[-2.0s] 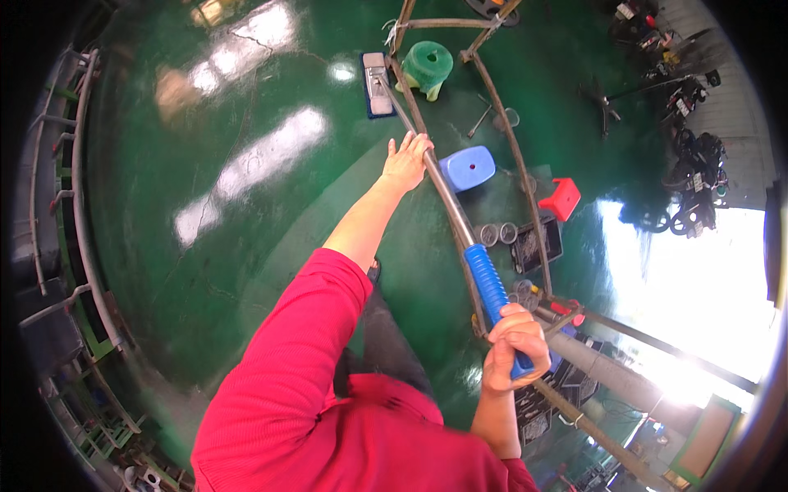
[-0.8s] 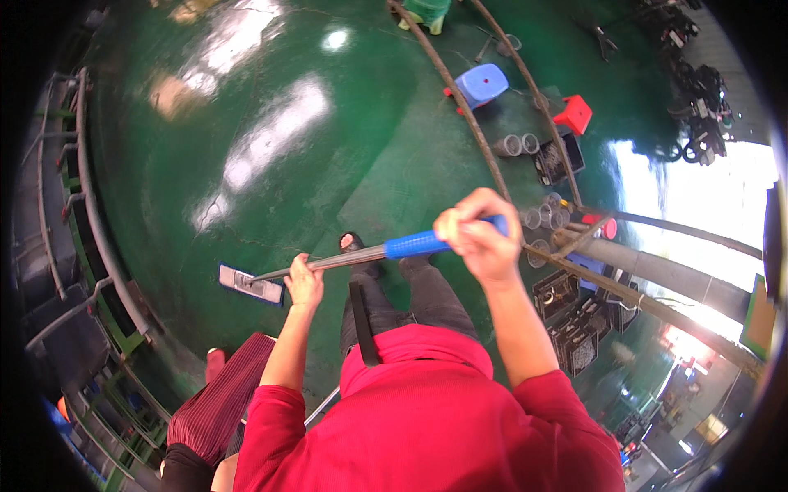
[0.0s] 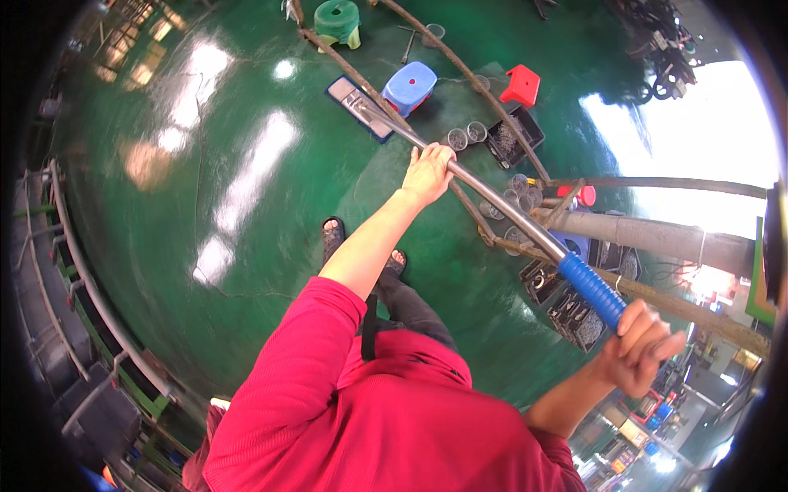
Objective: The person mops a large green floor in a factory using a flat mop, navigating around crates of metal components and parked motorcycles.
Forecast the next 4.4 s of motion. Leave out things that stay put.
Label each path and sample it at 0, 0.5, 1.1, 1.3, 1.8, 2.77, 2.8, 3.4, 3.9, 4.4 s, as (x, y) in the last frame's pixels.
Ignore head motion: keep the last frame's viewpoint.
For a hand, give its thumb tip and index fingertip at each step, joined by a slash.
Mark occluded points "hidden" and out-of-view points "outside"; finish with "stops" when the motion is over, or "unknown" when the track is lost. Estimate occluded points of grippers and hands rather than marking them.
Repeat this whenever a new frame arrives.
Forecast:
flat mop with steel pole and blue grip: (474, 183) (389, 220) (435, 273) (488, 324) (519, 229) (524, 170) (517, 167) (477, 134) (485, 98) (509, 145)
blue plastic stool stacked on a red one: (409, 87) (409, 87) (409, 87) (409, 87) (409, 87) (409, 87) (409, 87) (373, 46) (365, 39) (365, 39)
left hand: (451, 174)/(451, 160) (371, 225)/(374, 212) (416, 268)/(418, 250) (479, 318)/(474, 300) (509, 314)/(514, 303) (497, 185)/(496, 178) (495, 182)/(493, 174) (448, 144)/(448, 139) (454, 109)/(447, 105) (487, 153)/(486, 148)
right hand: (653, 352)/(657, 354) (632, 324)/(640, 322) (665, 472)/(675, 465) outside outside (677, 432)/(654, 438) (675, 420)/(652, 426) (642, 336)/(629, 322) (666, 256)/(650, 249) (634, 353)/(620, 344)

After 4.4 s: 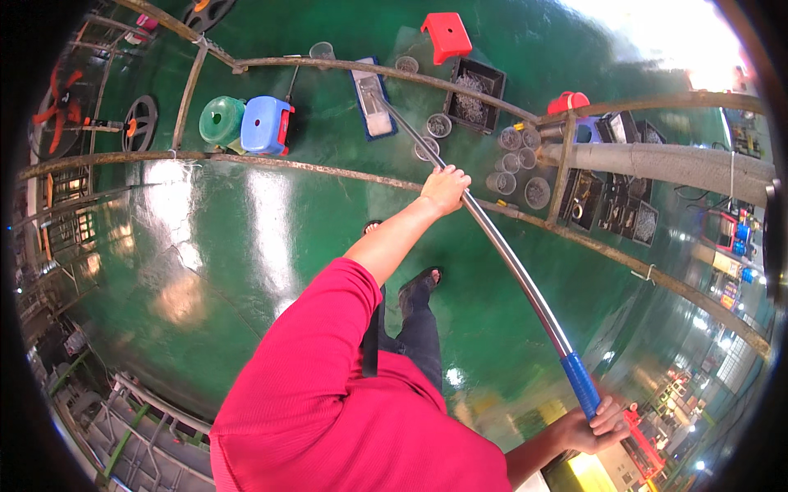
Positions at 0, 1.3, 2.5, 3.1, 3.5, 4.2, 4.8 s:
flat mop with steel pole and blue grip: (483, 219) (497, 245) (515, 268) (461, 298) (499, 391) (514, 425) (505, 402)
left hand: (464, 193)/(460, 187) (490, 215)/(479, 210) (502, 242)/(495, 239) (420, 234)/(410, 233) (497, 353)/(485, 352) (510, 459)/(512, 457) (490, 383)/(494, 380)
right hand: (628, 430)/(614, 430) outside (662, 482)/(653, 484) (613, 467)/(600, 466) outside outside outside

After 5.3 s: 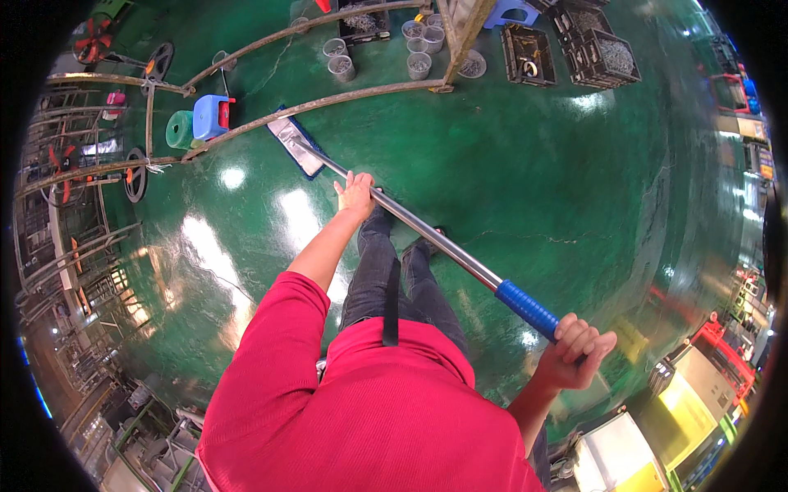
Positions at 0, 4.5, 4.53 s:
flat mop with steel pole and blue grip: (406, 216) (284, 2) outside
left hand: (379, 195)/(375, 188) (339, 34)/(329, 41) (340, 31)/(330, 37)

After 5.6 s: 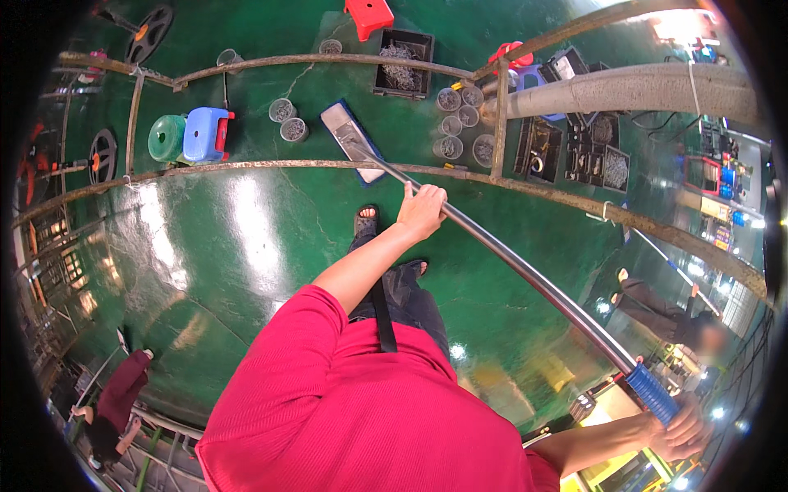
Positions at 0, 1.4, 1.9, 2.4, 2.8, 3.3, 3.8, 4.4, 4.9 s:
flat mop with steel pole and blue grip: (474, 230) (549, 266) (564, 269) (552, 311) (559, 308) (587, 239) (582, 304) (451, 232) (413, 240)
left hand: (446, 210)/(443, 199) (536, 261)/(529, 260) (552, 266)/(549, 269) (528, 212)/(529, 209) (531, 221)/(535, 218) (572, 240)/(589, 229) (565, 262)/(576, 257) (505, 252)/(509, 234) (349, 146)/(355, 139)

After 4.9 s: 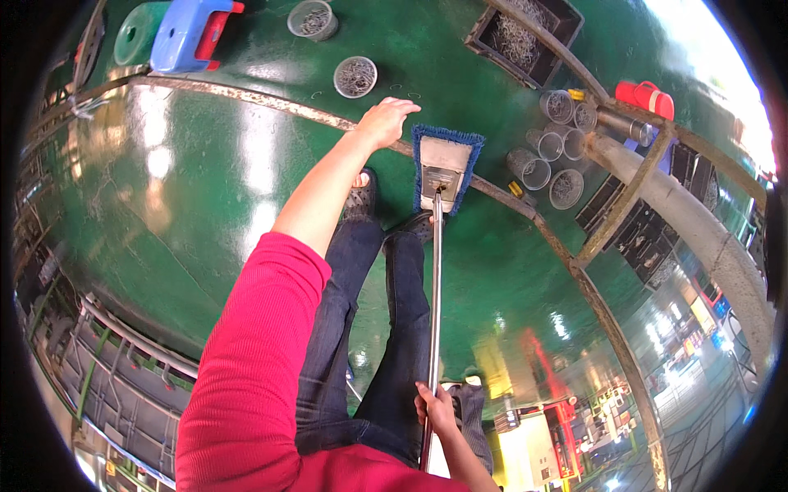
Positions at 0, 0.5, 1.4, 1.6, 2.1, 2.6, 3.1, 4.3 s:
flat mop with steel pole and blue grip: (437, 295) (430, 294) (435, 302) (443, 297) (489, 330) (511, 401) (425, 441) (472, 445)
left hand: (401, 119)/(414, 112) (411, 127)/(412, 125) (346, 73)/(347, 64) (351, 106)/(351, 94) (510, 381)/(516, 372) (507, 366)/(508, 360) (424, 407)/(417, 410) (471, 418)/(464, 420)
right hand: (423, 387)/(420, 387) (411, 391)/(411, 395) (418, 390)/(418, 394) (432, 390)/(434, 387) (523, 463)/(533, 439) outside/(601, 487) outside outside

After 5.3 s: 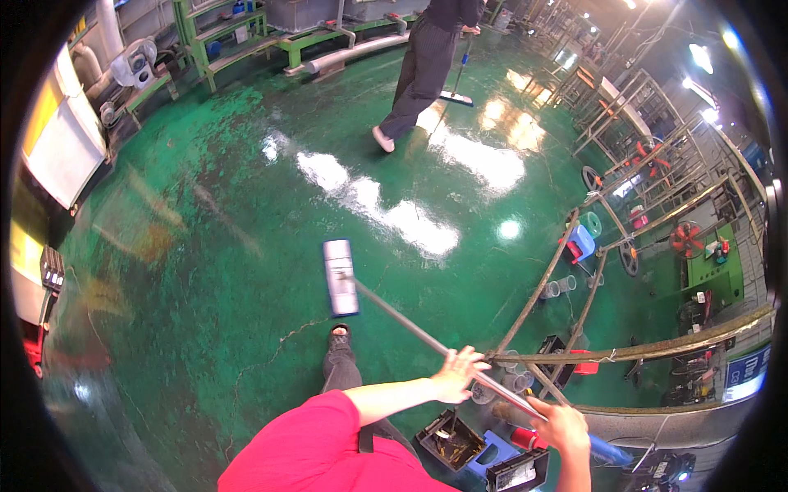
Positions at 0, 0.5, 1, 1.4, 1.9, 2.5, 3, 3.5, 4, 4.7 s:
flat mop with steel pole and blue grip: (437, 347) (480, 367) (304, 375) (214, 349) (144, 345) (91, 340) (67, 319) (54, 312) (45, 310) (28, 281)
left hand: (468, 392)/(486, 364) (525, 405)/(528, 394) (382, 402)/(386, 392) (258, 351)/(258, 335) (186, 460)/(189, 460) (108, 396)/(111, 395) (129, 434)/(135, 436) (82, 402)/(86, 404) (63, 374)/(66, 377) (38, 296)/(38, 292)
right hand: (533, 421)/(531, 400) (549, 461)/(554, 435) (420, 465)/(415, 434) (276, 369)/(267, 342) (186, 341)/(185, 331) (107, 333)/(111, 328) (77, 311)/(81, 308) (61, 301)/(63, 301) (49, 301)/(51, 298) unknown

